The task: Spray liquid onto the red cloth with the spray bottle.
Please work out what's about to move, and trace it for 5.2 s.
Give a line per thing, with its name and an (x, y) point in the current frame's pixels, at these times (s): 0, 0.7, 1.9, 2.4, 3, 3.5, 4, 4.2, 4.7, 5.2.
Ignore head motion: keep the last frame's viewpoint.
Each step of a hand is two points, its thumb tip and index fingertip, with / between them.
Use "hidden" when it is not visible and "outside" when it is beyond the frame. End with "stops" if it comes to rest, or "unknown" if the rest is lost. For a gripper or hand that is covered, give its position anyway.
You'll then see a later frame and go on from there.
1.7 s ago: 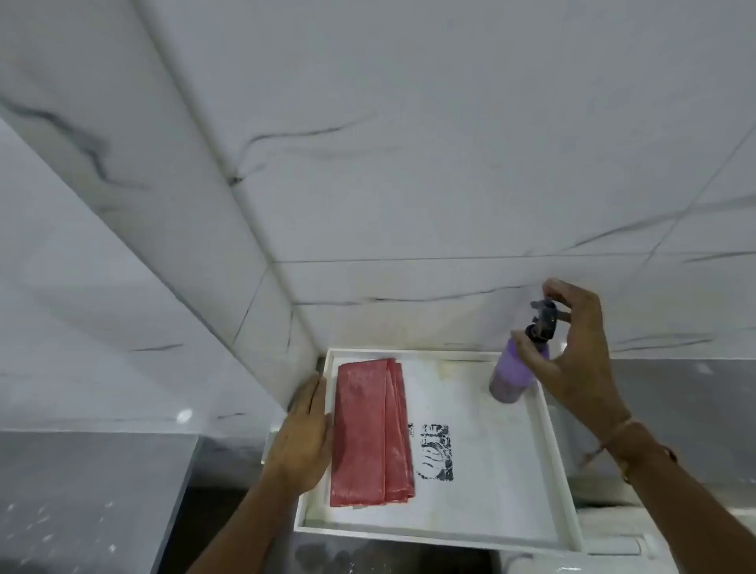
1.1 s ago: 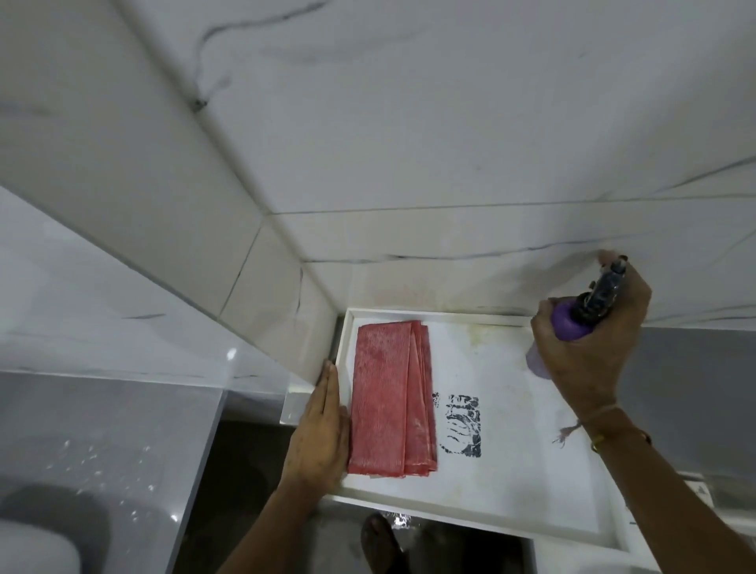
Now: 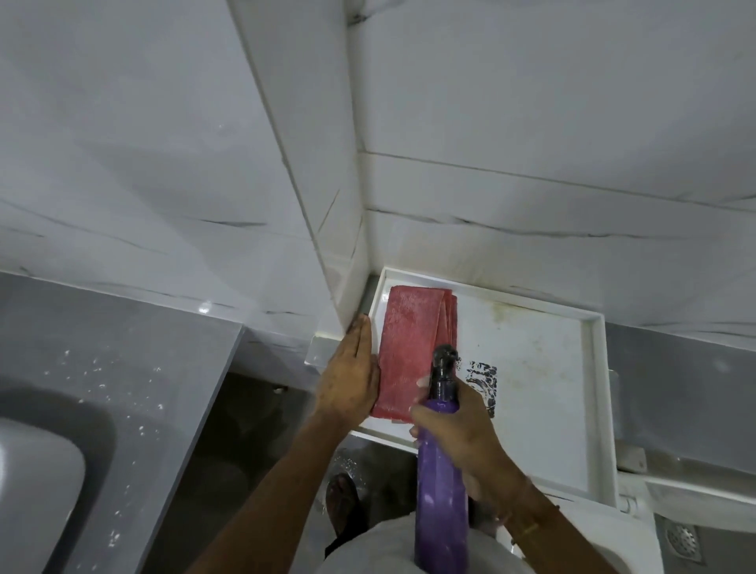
purple spray bottle: (441, 467) (441, 452) (438, 457) (438, 456) (438, 460) (436, 462) (443, 461) stops
right hand: (405, 413)/(410, 389) (412, 393)/(416, 377) (408, 385)/(414, 383) (406, 381)/(412, 373) (408, 382)/(412, 379) (403, 410)/(422, 378) (410, 408)/(423, 382) (414, 407)/(427, 384) stops

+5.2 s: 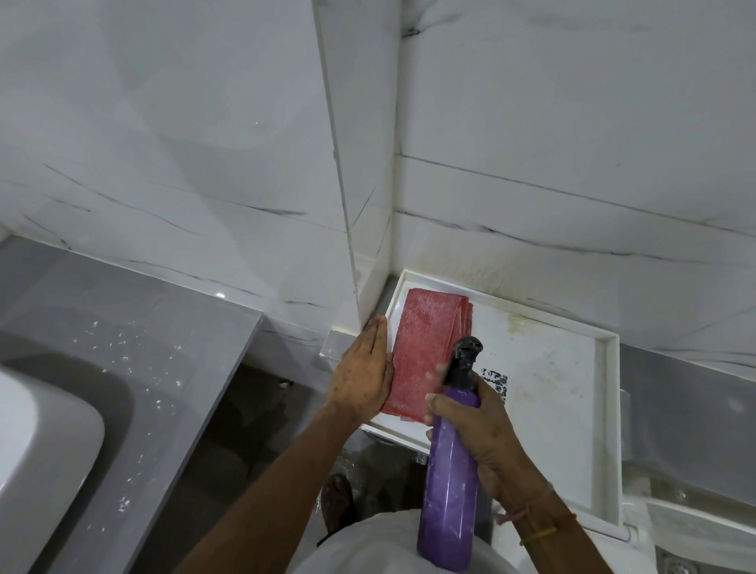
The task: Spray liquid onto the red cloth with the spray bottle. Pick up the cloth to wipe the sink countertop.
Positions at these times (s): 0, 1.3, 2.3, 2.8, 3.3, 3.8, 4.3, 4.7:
purple spray bottle: (452, 458) (466, 444) (551, 389) (614, 332) (615, 336) (615, 336) hidden hidden
red cloth: (428, 352) (428, 352) (428, 352) (428, 352) (428, 361) (482, 372) (299, 387) (214, 333)
left hand: (394, 352)/(380, 314) (394, 351)/(381, 314) (401, 351)/(392, 315) (422, 336)/(409, 315) (422, 309)/(407, 314) (482, 364)/(485, 353) (226, 373)/(236, 343) outside
right hand: (423, 400)/(438, 379) (431, 387)/(441, 368) (515, 354)/(564, 315) (579, 313)/(635, 288) (641, 378)/(702, 370) (468, 405)/(463, 343) (279, 385)/(273, 368) (161, 296)/(182, 315)

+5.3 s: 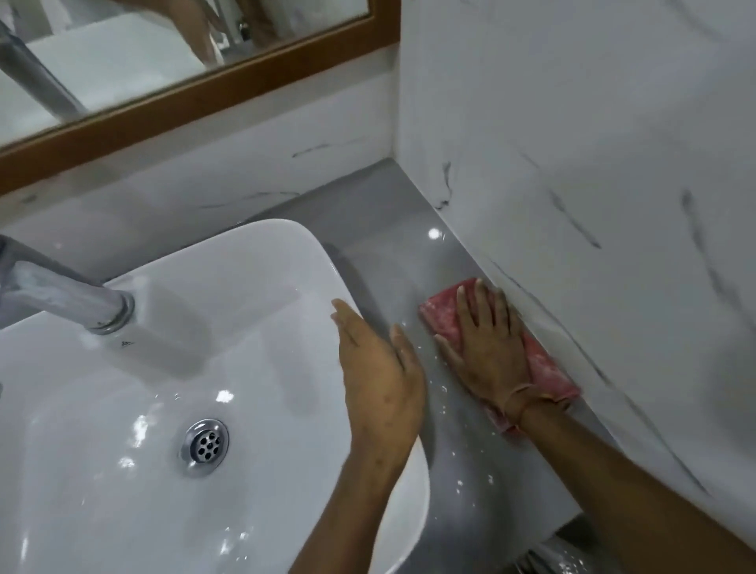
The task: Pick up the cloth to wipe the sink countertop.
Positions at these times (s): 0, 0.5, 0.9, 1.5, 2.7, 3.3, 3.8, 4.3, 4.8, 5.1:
red cloth: (500, 353) (489, 419) (436, 331) (481, 511) outside outside outside outside outside outside
left hand: (395, 323)/(335, 292) (388, 319)/(340, 288) (385, 320)/(341, 289) (380, 327)/(340, 302) (484, 560)/(412, 499) outside outside outside outside outside
right hand: (438, 338)/(466, 291) (420, 419)/(419, 361) (390, 319)/(394, 279) (412, 501)/(422, 439) (356, 505)/(352, 419) outside/(269, 522) outside outside outside outside

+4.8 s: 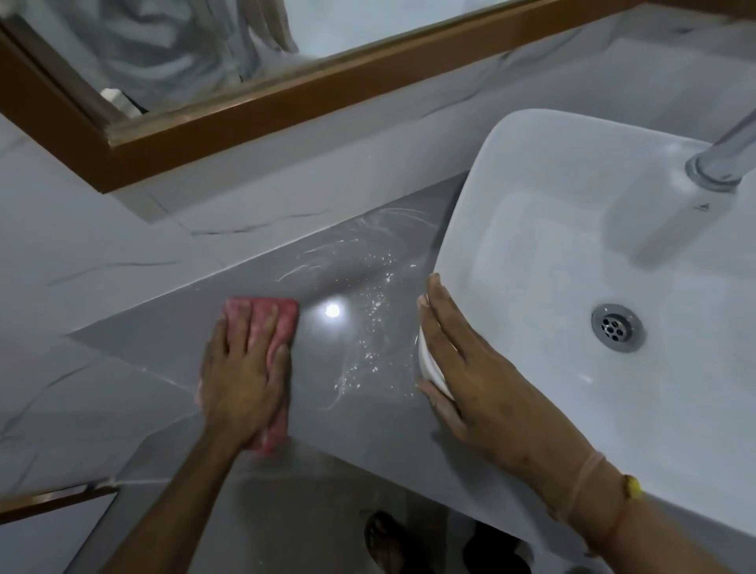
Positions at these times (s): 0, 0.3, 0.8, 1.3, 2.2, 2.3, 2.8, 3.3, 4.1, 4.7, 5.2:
red cloth: (250, 373) (341, 351) (353, 305) (347, 303) (387, 443) (331, 428) (381, 445) (329, 336) (321, 347) (322, 325) (345, 385)
left hand: (276, 343)/(266, 306) (378, 322)/(377, 280) (394, 284)/(393, 246) (388, 280)/(387, 245) (418, 442)/(406, 392) (355, 426)/(345, 373) (430, 440)/(409, 377) (358, 299)/(349, 263) (368, 329)/(381, 291) (361, 301)/(378, 271) (366, 364)/(358, 319)
right hand: (420, 377)/(424, 302) (423, 379)/(425, 304) (424, 375)/(426, 300) (420, 375)/(425, 300) (421, 374)/(426, 297) (424, 374)/(428, 299) (426, 373)/(429, 297) (430, 379)/(429, 301) (428, 378)/(430, 303) (428, 386)/(429, 303) (405, 492)/(377, 450)

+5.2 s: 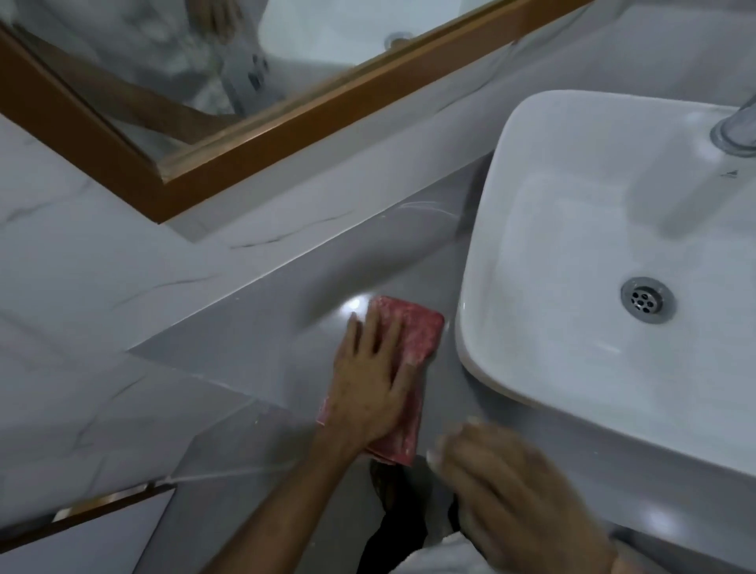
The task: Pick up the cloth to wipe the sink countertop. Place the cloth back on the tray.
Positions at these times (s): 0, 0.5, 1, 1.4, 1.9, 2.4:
red cloth: (387, 376) (386, 375) (372, 401) (545, 559) hidden outside
left hand: (406, 356)/(393, 313) (405, 321)/(385, 326) (370, 354)/(371, 335) (599, 503)/(602, 485) unknown
right hand: (463, 471)/(433, 435) (390, 383)/(412, 374) (394, 424)/(392, 406) outside/(536, 535) unknown

